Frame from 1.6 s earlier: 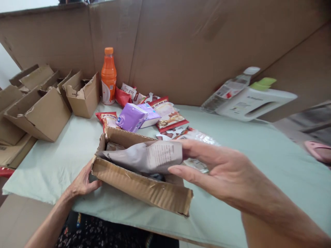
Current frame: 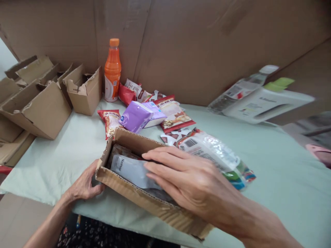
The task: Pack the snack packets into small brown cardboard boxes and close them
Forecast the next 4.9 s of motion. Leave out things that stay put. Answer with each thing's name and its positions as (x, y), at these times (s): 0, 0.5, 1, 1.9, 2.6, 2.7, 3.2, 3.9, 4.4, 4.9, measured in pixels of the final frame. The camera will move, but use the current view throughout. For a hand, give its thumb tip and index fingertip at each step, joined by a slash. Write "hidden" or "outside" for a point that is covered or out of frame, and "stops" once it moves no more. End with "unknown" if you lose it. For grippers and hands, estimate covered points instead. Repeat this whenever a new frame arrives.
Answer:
taped brown cardboard box: (147, 186) (147, 180) (143, 178) (151, 198) (148, 196) (147, 195) (149, 189) (151, 184) stops
left hand: (102, 185)/(109, 168) (104, 185)/(107, 165) (105, 186)/(99, 154) (107, 192)/(104, 154) (107, 198)/(101, 158) (107, 196)/(101, 159) (108, 187)/(103, 160) (110, 185)/(106, 159) stops
right hand: (150, 170)/(142, 172) (177, 171)/(158, 170) (213, 200)/(208, 179) outside/(173, 244) outside/(138, 200) outside/(137, 208) outside/(149, 222) (136, 177)/(120, 163) (126, 185)/(116, 167) (127, 181)/(113, 163)

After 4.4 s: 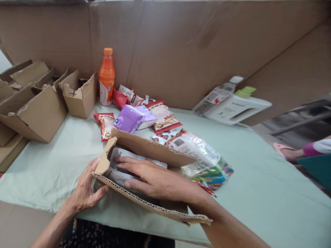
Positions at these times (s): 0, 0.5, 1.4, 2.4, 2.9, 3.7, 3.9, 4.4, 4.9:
taped brown cardboard box: (145, 183) (145, 182) (146, 181) (148, 180) (150, 176) (150, 179) (151, 181) (151, 177) (152, 176)
white printed snack pouch: (132, 171) (130, 170) (131, 170) (137, 174) (146, 172) (138, 175) (138, 175) (152, 172) (152, 172)
left hand: (106, 185)/(101, 160) (106, 184)/(101, 159) (103, 181)/(101, 155) (106, 179)/(110, 153) (108, 176)/(116, 153) (109, 178)/(113, 154) (109, 179)/(113, 154) (109, 175)/(116, 151) (109, 175)/(116, 153)
right hand: (123, 183)/(112, 167) (123, 179)/(109, 162) (124, 180)/(112, 163) (143, 164)/(131, 158) (180, 173)/(166, 167) (141, 160)/(135, 160) (146, 162)/(139, 162) (182, 172)/(171, 172) (179, 169)/(168, 170)

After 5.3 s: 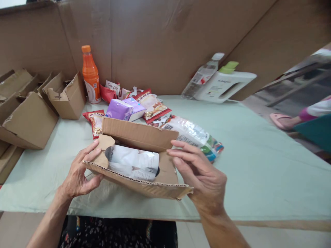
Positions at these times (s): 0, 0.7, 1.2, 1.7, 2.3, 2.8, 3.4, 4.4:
taped brown cardboard box: (137, 164) (136, 165) (135, 165) (136, 166) (136, 166) (137, 168) (128, 165) (120, 165)
right hand: (175, 157)/(168, 154) (173, 164)/(171, 155) (173, 162)/(163, 151) (183, 188)/(163, 165) (190, 155)/(192, 142) (167, 163)/(156, 159) (206, 166)/(195, 149) (184, 160)/(191, 130)

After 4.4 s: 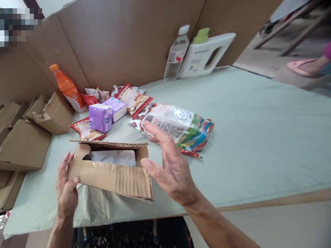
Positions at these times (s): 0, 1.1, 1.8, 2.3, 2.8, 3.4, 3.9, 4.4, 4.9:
taped brown cardboard box: (111, 171) (91, 184) hidden outside (271, 49) (224, 80) stops
large colorful snack bag: (177, 127) (177, 127) (177, 127) (177, 127) (177, 127) (176, 131) (131, 137) (131, 136) (135, 136)
brown cardboard box with torn flaps: (51, 112) (51, 112) (51, 112) (51, 112) (51, 112) (51, 112) (54, 123) (44, 148) (75, 189)
left hand: (77, 174)/(69, 154) (80, 201)/(78, 174) (276, 247)/(278, 191) (301, 88)/(321, 72) (226, 83)/(241, 63) (102, 163)/(105, 154) (55, 120)/(48, 114) (46, 146)/(43, 152) (58, 225)/(65, 232)
right hand: (142, 160)/(144, 128) (135, 191)/(123, 166) unknown

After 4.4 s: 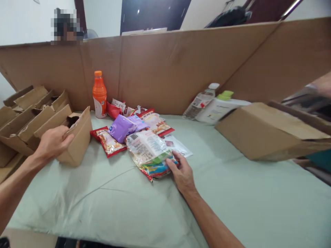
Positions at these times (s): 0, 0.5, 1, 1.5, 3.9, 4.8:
large colorful snack bag: (151, 154) (157, 156) (175, 168) (171, 170) (178, 168) (250, 119)
brown cardboard box with torn flaps: (68, 136) (112, 187) (128, 194) (123, 196) (128, 191) (129, 196)
flat white pouch with dark red logo: hidden (112, 199) (112, 199) (104, 195) (124, 209) hidden
left hand: (71, 134)/(66, 140) (92, 226)/(96, 235) (91, 234)/(103, 237) (85, 230)/(97, 228) (79, 214)/(115, 219) (99, 221)/(113, 223)
right hand: (166, 158)/(169, 152) (171, 162)/(173, 159) (192, 178)/(194, 177) (128, 188)/(118, 181) (186, 174)/(184, 168) (234, 191)/(248, 187)

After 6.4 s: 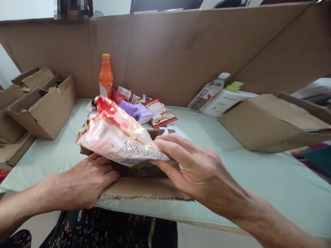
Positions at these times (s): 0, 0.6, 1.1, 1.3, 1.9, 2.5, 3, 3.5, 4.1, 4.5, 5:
large colorful snack bag: (124, 138) (134, 145) (134, 158) (135, 158) (137, 157) (145, 154) stops
brown cardboard box with torn flaps: hidden (143, 172) (152, 167) (151, 167) (150, 167) (150, 160) (149, 162) (147, 158) (148, 157) (150, 159) (150, 161)
right hand: (158, 154)/(145, 149) (171, 152)/(162, 160) (165, 158)/(152, 164) (162, 163)/(148, 162) (159, 164)/(145, 162) (209, 158)/(200, 157) (189, 162)/(175, 160) (168, 138)/(165, 124) (169, 129)/(161, 128) (175, 137)/(163, 138) (172, 145)/(161, 139)

